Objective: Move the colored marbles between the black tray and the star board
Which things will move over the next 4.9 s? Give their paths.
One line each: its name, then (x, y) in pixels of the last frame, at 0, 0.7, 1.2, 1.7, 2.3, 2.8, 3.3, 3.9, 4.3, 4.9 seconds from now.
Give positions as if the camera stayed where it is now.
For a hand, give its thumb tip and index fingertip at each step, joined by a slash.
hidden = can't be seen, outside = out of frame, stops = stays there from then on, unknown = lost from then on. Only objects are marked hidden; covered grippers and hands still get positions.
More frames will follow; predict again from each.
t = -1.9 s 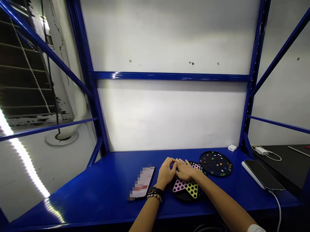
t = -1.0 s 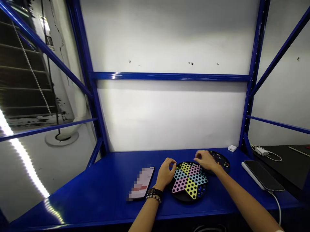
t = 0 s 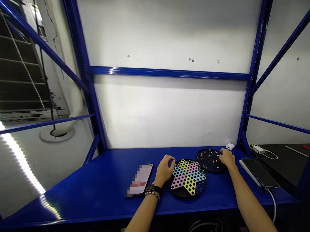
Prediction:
right hand: (221, 155)/(220, 153) (226, 161)/(223, 160) (207, 161)/(206, 162) (182, 192)/(181, 188) (204, 155)/(202, 154) (205, 155)/(200, 154) (202, 156)/(201, 157) (206, 149)/(207, 153) (197, 158)/(198, 159) (197, 159)/(198, 161)

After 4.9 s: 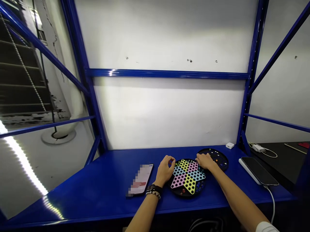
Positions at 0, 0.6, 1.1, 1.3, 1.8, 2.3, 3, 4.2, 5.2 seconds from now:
right hand: (196, 159)/(198, 161) (198, 158)/(199, 160) (195, 159)/(197, 161) (195, 159)/(198, 162) (183, 164)/(185, 170) (174, 190)/(173, 187) (175, 204)/(177, 179) (207, 154)/(209, 153) (213, 145)/(213, 148)

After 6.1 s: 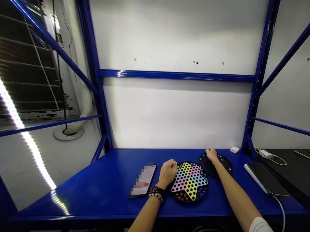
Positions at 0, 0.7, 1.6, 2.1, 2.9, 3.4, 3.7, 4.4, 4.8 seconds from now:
left hand: (176, 163)/(170, 169) (176, 163)/(171, 169) (166, 155)/(162, 167) (164, 155)/(161, 167) (165, 155)/(161, 166) (171, 157)/(166, 166) (171, 158)/(166, 167) (168, 156)/(163, 166) (171, 157)/(165, 167)
right hand: (207, 148)/(206, 151) (202, 155)/(202, 156) (169, 179)/(169, 176) (165, 179)/(166, 173) unknown

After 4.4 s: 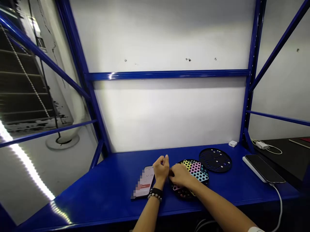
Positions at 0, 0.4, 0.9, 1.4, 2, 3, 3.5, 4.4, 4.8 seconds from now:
round black tray with printed back: (216, 160) (216, 160) (218, 160) (184, 182) (190, 175) (190, 178) stops
left hand: (167, 156)/(163, 166) (170, 156)/(165, 166) (171, 156)/(165, 165) (160, 154)/(162, 164) (178, 164)/(179, 161) (180, 168)/(182, 166) (185, 179)/(184, 168) (181, 182)/(176, 169) (180, 183)/(175, 170)
right hand: (171, 177)/(169, 178) (198, 171)/(198, 167) (219, 165)/(219, 169) (194, 151)/(194, 157) (196, 159)/(196, 159) (189, 173)/(190, 160) (187, 177)/(190, 163) (199, 167)/(201, 162) (199, 167)/(202, 161)

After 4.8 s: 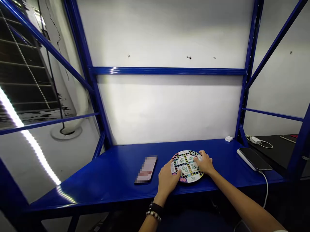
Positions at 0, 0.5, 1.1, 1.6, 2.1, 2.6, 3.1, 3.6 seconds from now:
round black tray with printed back: (188, 166) (192, 165) (215, 151) (214, 155) stops
left hand: (178, 170)/(173, 159) (177, 165)/(173, 153) (176, 166)/(174, 156) (176, 166)/(174, 157) (176, 168)/(176, 160) (177, 169)/(176, 162) stops
right hand: (195, 157)/(198, 153) (203, 152)/(203, 152) (211, 155)/(209, 153) (202, 158)/(201, 155) (196, 158)/(198, 158) (197, 157)/(199, 163) (196, 156)/(200, 163) (206, 146)/(207, 154)

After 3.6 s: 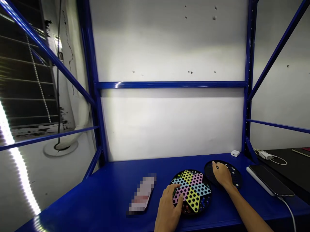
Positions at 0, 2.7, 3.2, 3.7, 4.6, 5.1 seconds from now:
right hand: (213, 163)/(214, 173) (188, 171)/(189, 175) (190, 169)/(193, 177) (194, 161)/(198, 171) (196, 167)/(197, 169) (194, 170)/(196, 177)

